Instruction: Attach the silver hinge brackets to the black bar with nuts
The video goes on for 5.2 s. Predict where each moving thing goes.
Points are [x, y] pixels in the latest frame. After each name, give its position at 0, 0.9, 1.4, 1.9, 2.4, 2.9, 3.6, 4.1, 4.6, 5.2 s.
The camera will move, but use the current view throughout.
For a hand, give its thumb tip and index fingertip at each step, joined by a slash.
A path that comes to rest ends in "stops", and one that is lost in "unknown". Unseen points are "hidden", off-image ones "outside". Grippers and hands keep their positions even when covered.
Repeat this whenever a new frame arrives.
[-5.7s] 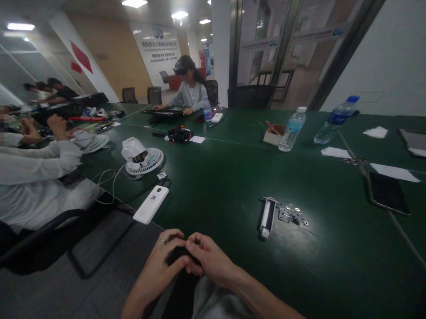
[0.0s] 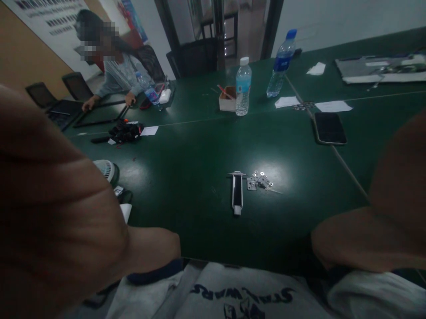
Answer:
small silver hinge bracket: hidden hidden hidden hidden hidden hidden [258, 177] [259, 161] [260, 156] [260, 156]

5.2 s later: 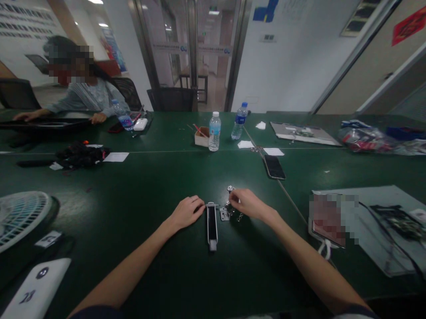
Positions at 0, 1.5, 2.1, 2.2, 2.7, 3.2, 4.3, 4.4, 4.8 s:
right hand: [233, 202]/[230, 204] [222, 205]/[219, 205] [220, 207]/[216, 204] [220, 207]/[216, 204] [218, 206]/[217, 206] [234, 201]/[230, 201] [223, 204]/[220, 206] stops

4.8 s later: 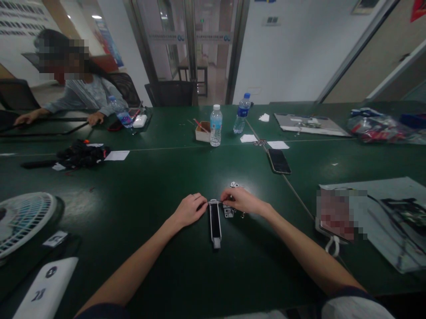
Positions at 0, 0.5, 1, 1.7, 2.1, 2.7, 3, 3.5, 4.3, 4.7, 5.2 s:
square silver hinge bracket: [228, 213] [228, 213] [228, 213] [228, 213] [228, 213] [228, 213] [228, 213] [228, 213] [228, 213] [228, 213] [234, 203]
right hand: [225, 203]/[222, 203] [224, 201]/[224, 200] [231, 210]/[229, 208] [237, 199]/[235, 200] [249, 197]/[247, 197] [242, 205]/[239, 205] [236, 201]/[234, 200] [225, 204]/[224, 204] [223, 204]/[221, 202] [233, 203]/[236, 204] [239, 200]/[241, 204]

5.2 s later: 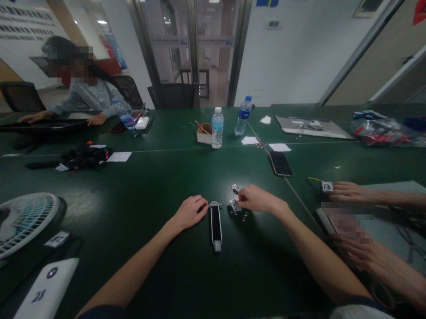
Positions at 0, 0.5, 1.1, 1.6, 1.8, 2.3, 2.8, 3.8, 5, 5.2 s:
square silver hinge bracket: [235, 206] [252, 200] hidden hidden hidden hidden [254, 198] stops
right hand: [240, 203]/[242, 207] [256, 198]/[258, 198] [250, 219]/[245, 217] [244, 216]/[241, 215] [231, 206]/[229, 207] [226, 203]/[223, 204] [223, 207]/[221, 205] [225, 206]/[225, 203] [236, 206]/[234, 207] [229, 204]/[228, 204]

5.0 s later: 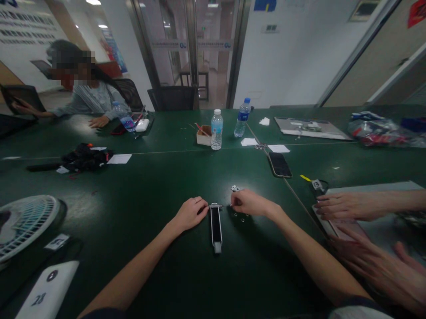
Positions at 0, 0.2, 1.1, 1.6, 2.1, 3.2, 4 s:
small silver nut: [231, 205] [226, 205] [223, 207] stops
right hand: [236, 208]/[234, 209] [229, 205]/[228, 206] [223, 211]/[224, 207] [223, 211]/[225, 207] [221, 212]/[222, 206] [223, 208]/[223, 208] [222, 208]/[222, 208]

